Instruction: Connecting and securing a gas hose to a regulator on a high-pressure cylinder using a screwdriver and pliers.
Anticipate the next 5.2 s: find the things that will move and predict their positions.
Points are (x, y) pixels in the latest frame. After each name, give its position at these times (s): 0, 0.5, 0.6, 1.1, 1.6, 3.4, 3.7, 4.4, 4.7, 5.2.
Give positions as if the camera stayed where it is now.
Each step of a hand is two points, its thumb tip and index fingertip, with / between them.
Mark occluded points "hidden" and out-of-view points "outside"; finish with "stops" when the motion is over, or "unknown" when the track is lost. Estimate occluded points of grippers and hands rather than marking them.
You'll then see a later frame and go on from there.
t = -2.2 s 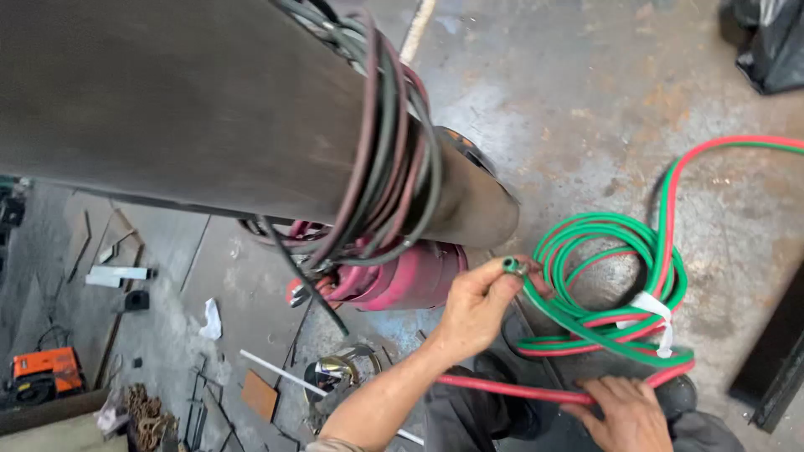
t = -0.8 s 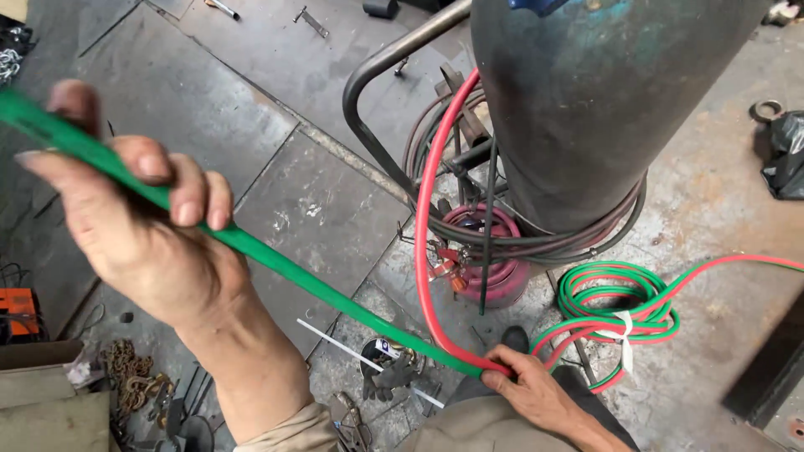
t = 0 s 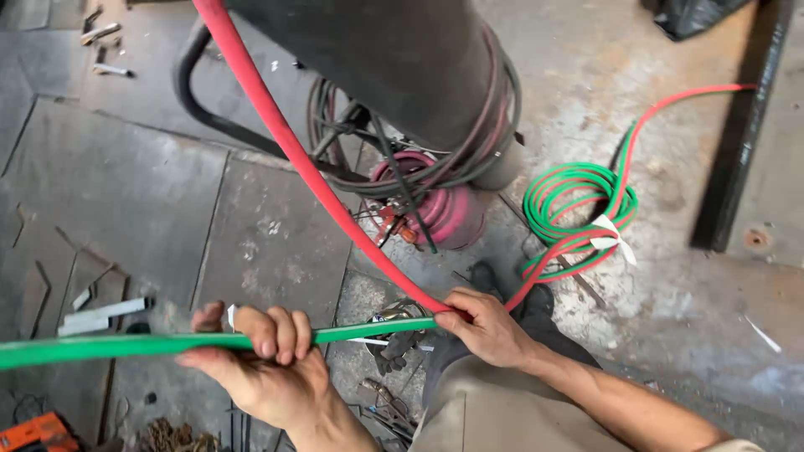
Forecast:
green and red twin gas hose: (377, 329) (407, 320) (402, 322) (394, 338) (362, 370) (127, 223) (108, 222) (134, 188) (160, 198) (245, 245)
small metal hose clamp: hidden hidden hidden hidden outside (53, 50) (39, 49) (74, 33) (95, 39) (214, 140)
left hand: (177, 362)/(218, 311) (249, 365)/(290, 316) (218, 370)/(261, 331) (176, 429)/(167, 405) outside/(135, 417) (49, 86)/(82, 63) (38, 85)/(60, 58) (51, 57)/(106, 44) (79, 78)/(121, 44) (189, 165)/(229, 174)
right hand: (439, 318)/(451, 317) (462, 299)/(469, 306) (457, 299)/(466, 306) (469, 278)/(459, 288) (486, 272)/(465, 292) (465, 235)/(460, 207) unknown

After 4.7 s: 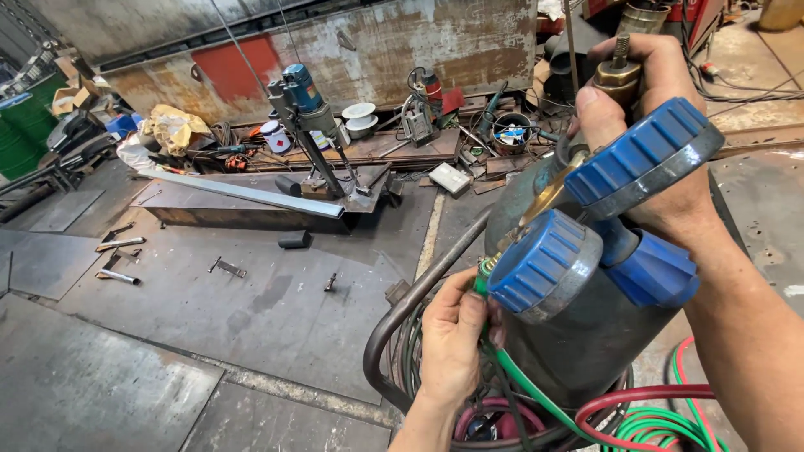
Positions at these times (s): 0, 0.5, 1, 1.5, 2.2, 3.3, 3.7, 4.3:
green and red twin gas hose: (538, 397) (517, 444) outside outside outside outside outside outside
small metal hose clamp: (486, 267) (480, 335) (511, 422) (530, 415) outside outside outside (505, 393)
left hand: (474, 293)/(492, 270) (456, 357)/(482, 366) (471, 431)/(507, 441) (493, 429)/(520, 434) outside outside outside (481, 406)/(523, 426)
right hand: (588, 94)/(603, 52) (670, 107)/(659, 95) (529, 422)/(519, 427) (543, 414)/(527, 406) outside outside (532, 439)/outside (560, 408)/(543, 394)

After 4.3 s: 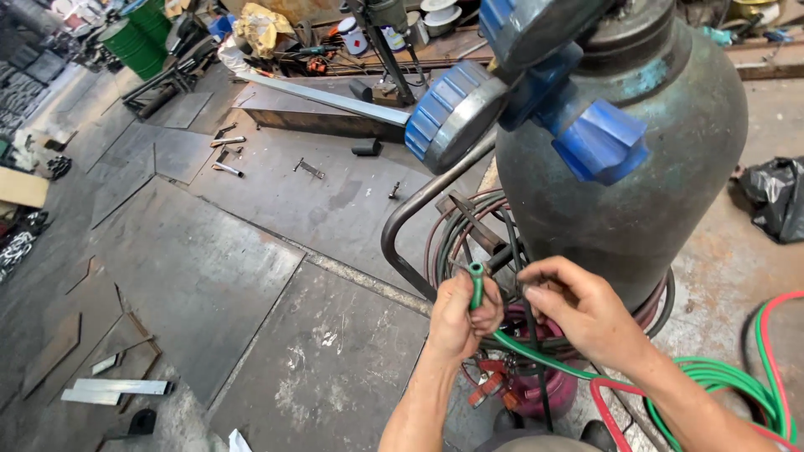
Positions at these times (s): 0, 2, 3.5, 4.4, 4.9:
green and red twin gas hose: (543, 358) (473, 273) (507, 255) (507, 251) (499, 254)
small metal hose clamp: (482, 270) (461, 163) (465, 166) (476, 154) (474, 144)
left hand: (457, 273)/(492, 301) (442, 183)/(466, 178) (434, 157)/(485, 185) (423, 173)/(449, 189) (434, 162)/(445, 195)
right hand: (531, 295)/(522, 283) outside outside outside outside

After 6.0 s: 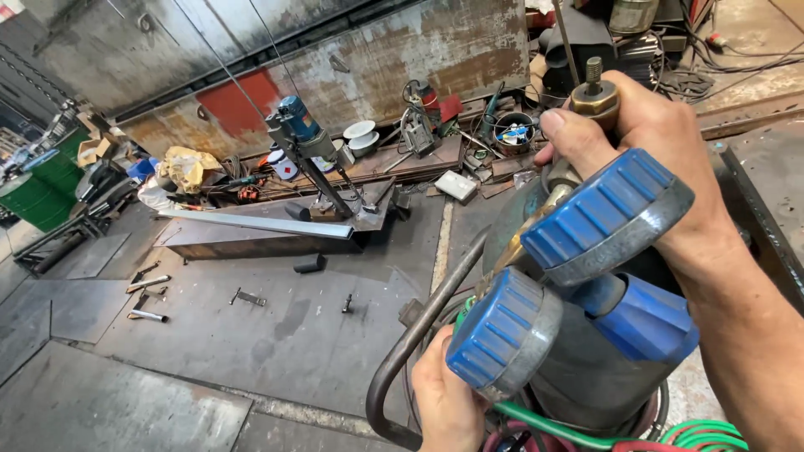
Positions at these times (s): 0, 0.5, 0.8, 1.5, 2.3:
green and red twin gas hose: (553, 428) (554, 398) (494, 379) (489, 384) (487, 402)
left hand: (452, 342)/(483, 332) (461, 305)/(470, 290) (441, 306)/(449, 290) (430, 292)/(428, 298) (413, 288)/(429, 291)
right hand: (553, 119)/(567, 129) (664, 323)/(658, 303) (477, 320)/(477, 294) (458, 298)/(454, 288) (454, 296)/(444, 288)

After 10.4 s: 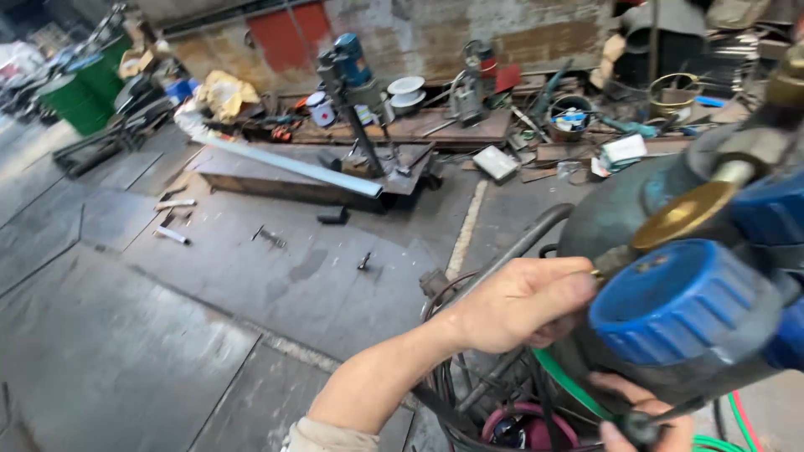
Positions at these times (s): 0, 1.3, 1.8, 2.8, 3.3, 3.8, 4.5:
green and red twin gas hose: (565, 380) outside outside outside outside outside outside
black-handled screwdriver: hidden (562, 411) (563, 434) outside outside outside outside
small metal hose clamp: hidden hidden (468, 249) (435, 424) (432, 435) (434, 431) (444, 443)
left hand: (588, 282)/(573, 315) (517, 293)/(527, 293) (476, 262)/(495, 272) (416, 418)/(439, 433) (414, 423)/(440, 439) (416, 420)/(442, 439) (425, 425)/(450, 445)

